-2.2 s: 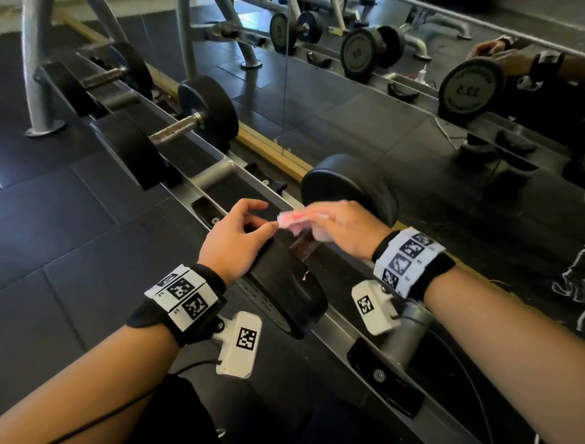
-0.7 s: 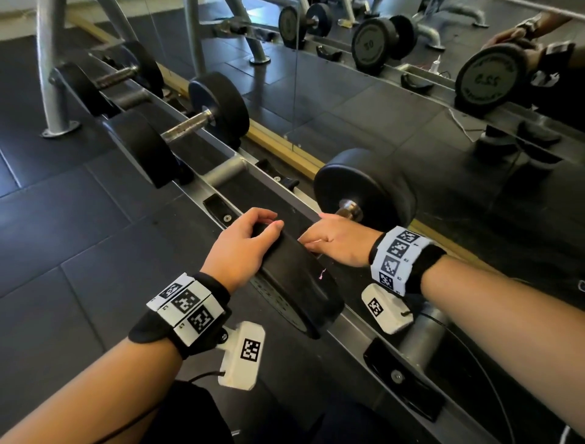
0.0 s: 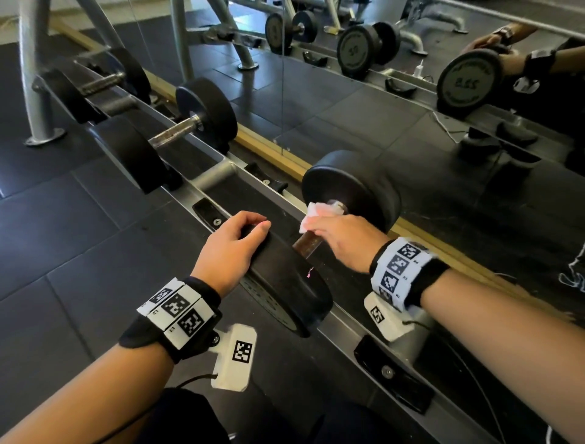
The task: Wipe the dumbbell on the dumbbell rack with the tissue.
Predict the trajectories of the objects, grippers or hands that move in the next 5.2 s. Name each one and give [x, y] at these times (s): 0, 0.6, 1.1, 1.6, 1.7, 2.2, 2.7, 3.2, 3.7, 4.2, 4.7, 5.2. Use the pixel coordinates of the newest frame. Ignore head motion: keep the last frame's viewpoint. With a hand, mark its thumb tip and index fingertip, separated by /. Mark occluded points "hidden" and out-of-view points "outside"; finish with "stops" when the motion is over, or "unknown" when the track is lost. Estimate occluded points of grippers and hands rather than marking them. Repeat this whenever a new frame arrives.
pink and white tissue: [318, 214] [304, 230] [315, 223] [344, 247] [337, 244] [314, 203] [298, 236] [300, 234] [300, 234] [355, 273] [329, 251] [328, 252]
right hand: [321, 240]/[300, 231] [317, 244]/[292, 240] [316, 251]/[297, 238] [348, 218]/[340, 226] [340, 224]/[339, 226] [313, 193]/[295, 189] [311, 231]/[299, 237] [309, 233]/[297, 233] [305, 232]/[296, 230] [362, 253]/[354, 243] [326, 257]/[343, 222] [329, 262]/[330, 228]

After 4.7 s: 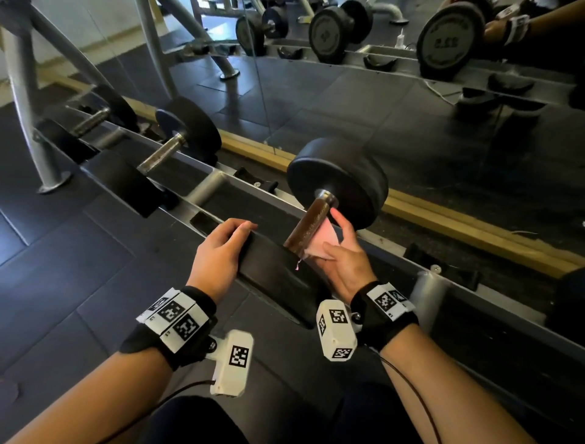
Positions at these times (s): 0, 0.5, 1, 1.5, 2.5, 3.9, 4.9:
pink and white tissue: [322, 241] [322, 242] [327, 232] [322, 241] [320, 257] [325, 238] [327, 230]
right hand: [320, 247]/[331, 210] [324, 252]/[321, 218] [327, 244]/[316, 217] [324, 250]/[316, 223] [328, 275]/[321, 231] [325, 253]/[333, 220] [325, 235]/[317, 215]

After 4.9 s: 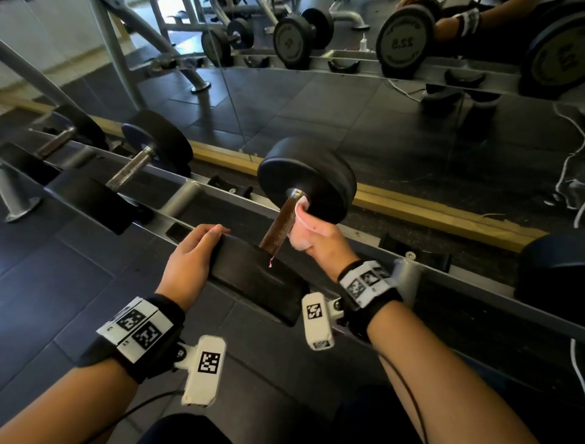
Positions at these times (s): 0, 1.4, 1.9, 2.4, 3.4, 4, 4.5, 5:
pink and white tissue: [301, 227] outside outside outside outside outside outside outside
left hand: [215, 227]/[231, 230] outside outside outside outside outside outside outside
right hand: [299, 232]/[290, 214] outside outside outside outside outside outside outside

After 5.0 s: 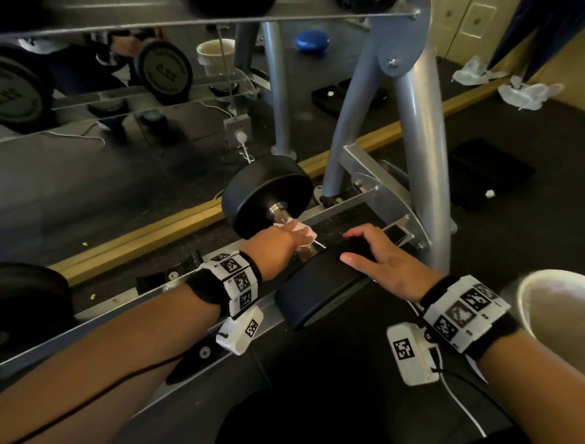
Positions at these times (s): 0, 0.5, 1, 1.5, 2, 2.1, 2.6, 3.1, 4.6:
pink and white tissue: [298, 231] [301, 238] [301, 242] [296, 240] [266, 251] [276, 242] [275, 253] [284, 257] [286, 201]
left hand: [295, 250]/[308, 232] [292, 259]/[308, 246] [288, 253]/[310, 245] [286, 255]/[307, 241] [265, 255]/[277, 249] [271, 239]/[284, 234] [276, 241]/[284, 238] [278, 264]/[293, 244] [279, 204]/[293, 197]
right hand: [341, 258]/[342, 237] [346, 257]/[341, 236] [345, 256]/[340, 239] [343, 256]/[341, 238] [346, 256]/[339, 239] [346, 255]/[340, 239] [346, 255]/[340, 239] [343, 255]/[340, 240] [355, 260]/[343, 235]

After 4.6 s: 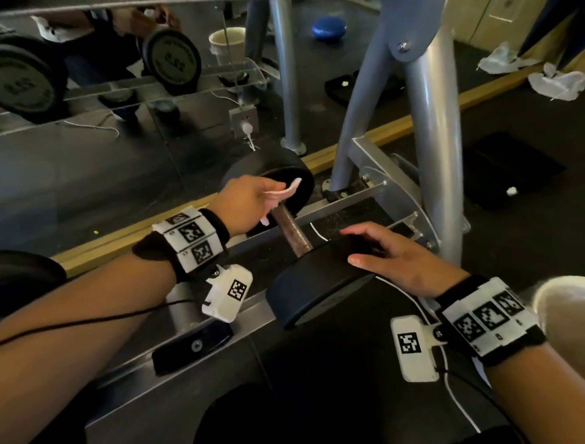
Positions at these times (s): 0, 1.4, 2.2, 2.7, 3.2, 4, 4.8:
pink and white tissue: [282, 195] [300, 239] [300, 217] [307, 229] [303, 235] [275, 237] [280, 239]
left hand: [274, 198]/[289, 190] [305, 245]/[315, 249] [289, 227]/[308, 221] [294, 253]/[318, 244] [291, 260]/[316, 249] [267, 232]/[277, 219] [280, 225]/[294, 230]

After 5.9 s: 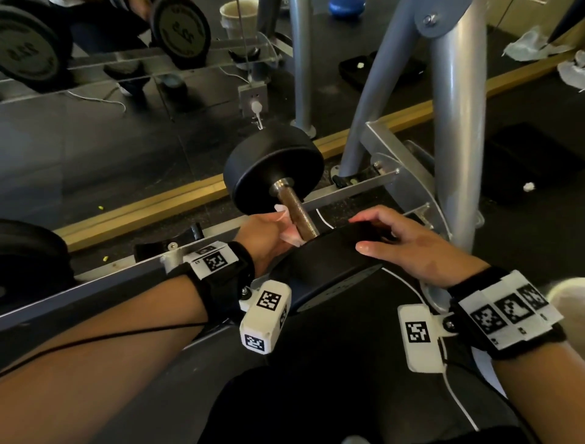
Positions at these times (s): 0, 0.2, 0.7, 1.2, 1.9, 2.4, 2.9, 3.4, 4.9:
pink and white tissue: [287, 226] [288, 233] [249, 57] hidden outside outside outside outside outside
left hand: [285, 219]/[297, 216] [291, 223]/[299, 227] [238, 46]/[269, 48] unknown
right hand: [362, 248]/[348, 222] [355, 250]/[349, 224] [394, 187]/[378, 180] unknown

